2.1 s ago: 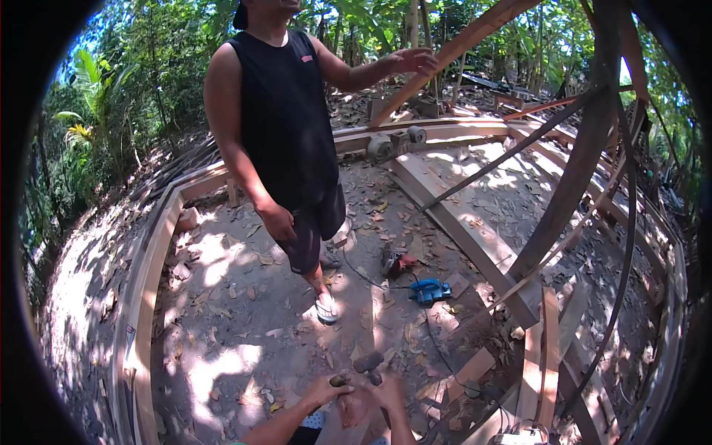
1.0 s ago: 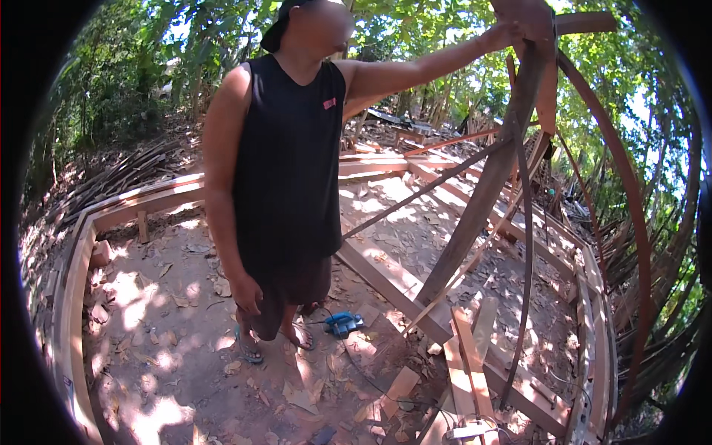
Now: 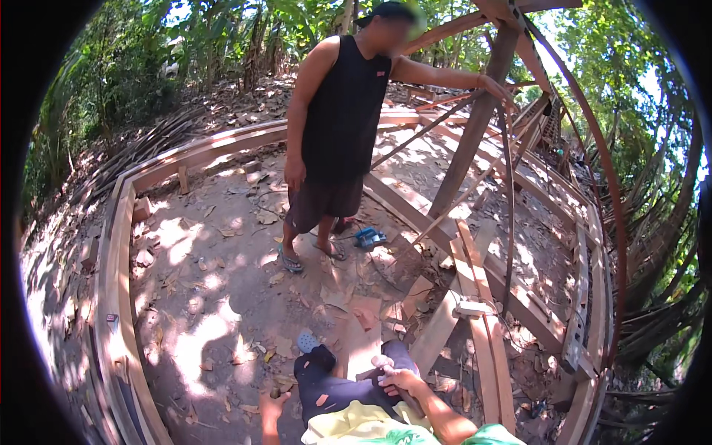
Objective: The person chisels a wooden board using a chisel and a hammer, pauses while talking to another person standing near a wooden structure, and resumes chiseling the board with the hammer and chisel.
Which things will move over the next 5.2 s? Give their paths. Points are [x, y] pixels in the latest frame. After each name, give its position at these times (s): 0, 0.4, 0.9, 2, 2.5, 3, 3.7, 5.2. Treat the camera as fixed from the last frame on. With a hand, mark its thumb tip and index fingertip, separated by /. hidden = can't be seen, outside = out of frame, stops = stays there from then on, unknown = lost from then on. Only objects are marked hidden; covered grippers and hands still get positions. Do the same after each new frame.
hammer with wooden handle: [385, 367] [376, 355] [354, 376] [327, 404] [370, 412] [417, 369] [413, 383] [417, 384]
wood chisel: [275, 394] [273, 396] [273, 383] [295, 356] [276, 367] [279, 362] [334, 365] hidden
left hand: [288, 391]/[281, 393] [285, 391]/[280, 397] [287, 381]/[284, 381] [312, 354]/[307, 354] [291, 365]/[287, 366] [295, 351]/[291, 351] [350, 371]/[336, 371] [333, 359]/[318, 356]
right hand: [380, 380]/[383, 379] [365, 362]/[367, 359] [352, 393]/[358, 392] [333, 423]/[337, 412] [380, 429]/[378, 424] [420, 384]/[426, 376] [409, 385]/[411, 386] [413, 382]/[414, 380]

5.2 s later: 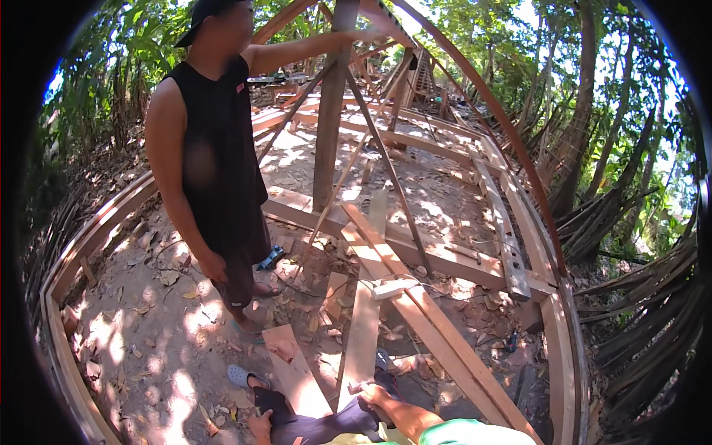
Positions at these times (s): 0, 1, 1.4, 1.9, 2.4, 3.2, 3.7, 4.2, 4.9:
left hand: [269, 408]/[256, 411] [258, 413]/[248, 417] stops

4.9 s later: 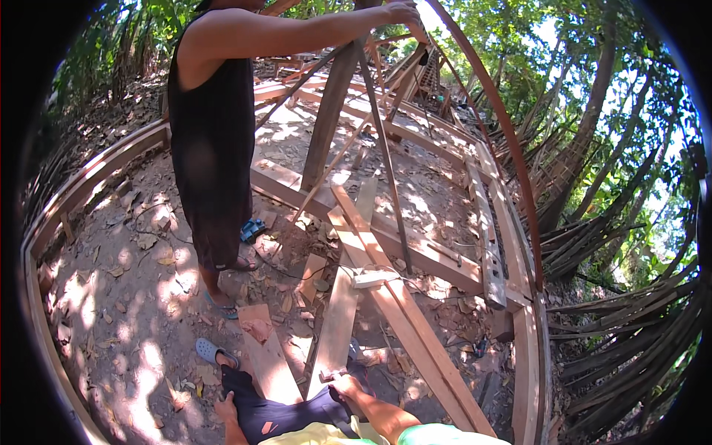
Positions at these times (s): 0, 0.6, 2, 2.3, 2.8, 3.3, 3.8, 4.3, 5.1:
left hand: [231, 390]/[222, 392] [230, 389]/[222, 392] [237, 387]/[234, 390] [248, 381]/[245, 389] [244, 380]/[239, 386] stops

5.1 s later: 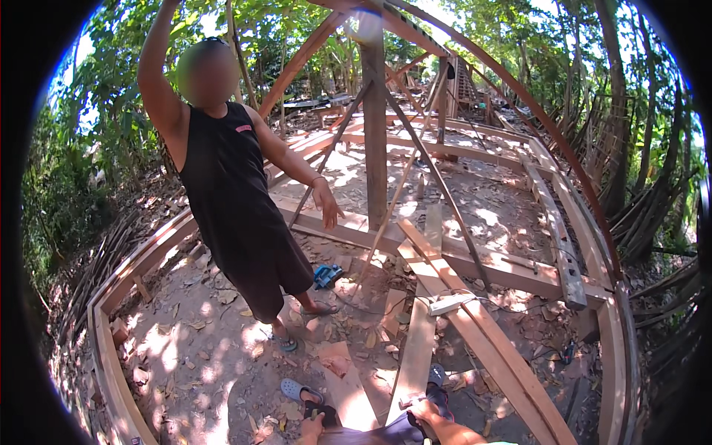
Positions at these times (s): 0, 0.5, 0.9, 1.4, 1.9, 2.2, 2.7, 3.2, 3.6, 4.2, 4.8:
wood chisel: [314, 417] [312, 418] [312, 417] [311, 415] [312, 417] [307, 423] [320, 413] [313, 415] [314, 416] [314, 416] [302, 429]

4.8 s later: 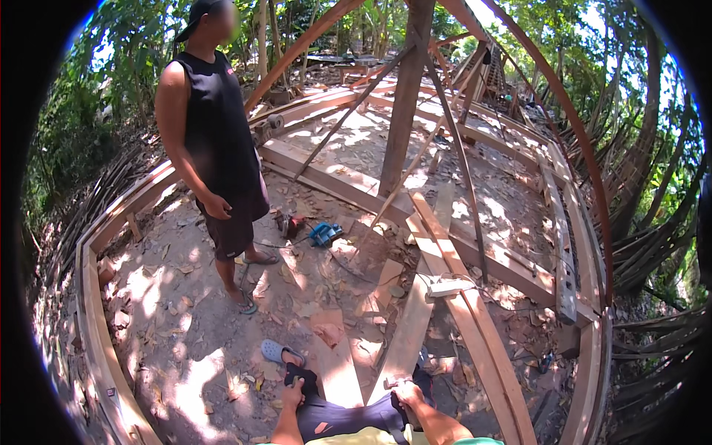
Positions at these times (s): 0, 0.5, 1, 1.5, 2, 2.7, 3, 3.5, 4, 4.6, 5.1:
hammer with wooden handle: [399, 385] [416, 380] [410, 380] [414, 379] [417, 380] [419, 379] [415, 380] [415, 381] [419, 380] [428, 378] [420, 381]
wood chisel: [296, 384] [299, 365] [330, 366] [339, 369] [340, 365] [341, 363] [336, 364] [336, 364] [340, 365] [348, 358] [338, 363]
left hand: [310, 370]/[309, 381] [298, 352]/[306, 361] [340, 357]/[332, 375] [349, 361]/[342, 375] stops
right hand: [401, 381]/[403, 381] [407, 381]/[409, 381] [403, 382]/[406, 383] [407, 379]/[408, 383] [414, 379]/[411, 384] [410, 381]/[412, 388] [407, 380]/[411, 389] [417, 376]/[412, 384] stops

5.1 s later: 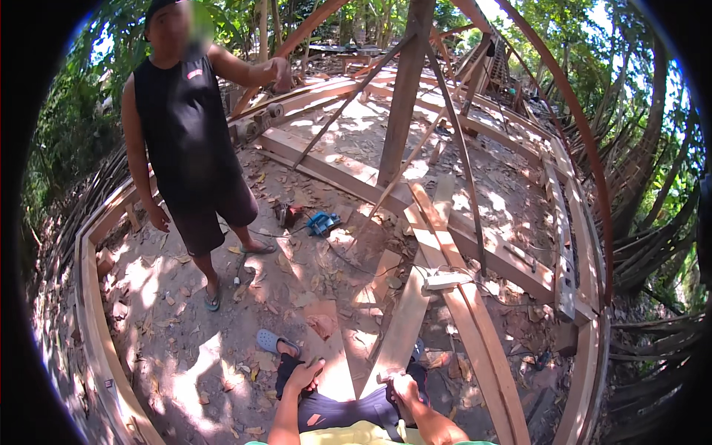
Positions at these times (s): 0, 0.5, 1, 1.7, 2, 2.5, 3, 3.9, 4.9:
hammer with wooden handle: [394, 380] [390, 381] [389, 381] [390, 384] [387, 386] [391, 381] [389, 382] [392, 383] [324, 314]
wood chisel: [311, 366] [305, 367] [287, 326] [294, 315] [293, 319] [295, 312] [300, 303] [305, 306] hidden
left hand: [317, 362]/[313, 378] [319, 359]/[315, 371] [294, 319]/[298, 326] [296, 303]/[303, 307] [302, 305]/[300, 313] [301, 291]/[298, 299] [308, 285]/[305, 290] [312, 293]/[305, 297] [331, 315]/[326, 310]
right hand: [391, 373]/[386, 382] [392, 374]/[387, 379] [390, 373]/[386, 384] [390, 374]/[387, 383] [384, 379]/[388, 383] [385, 378]/[391, 381] [385, 379]/[391, 382] [386, 384]/[392, 382] [330, 327]/[337, 318]

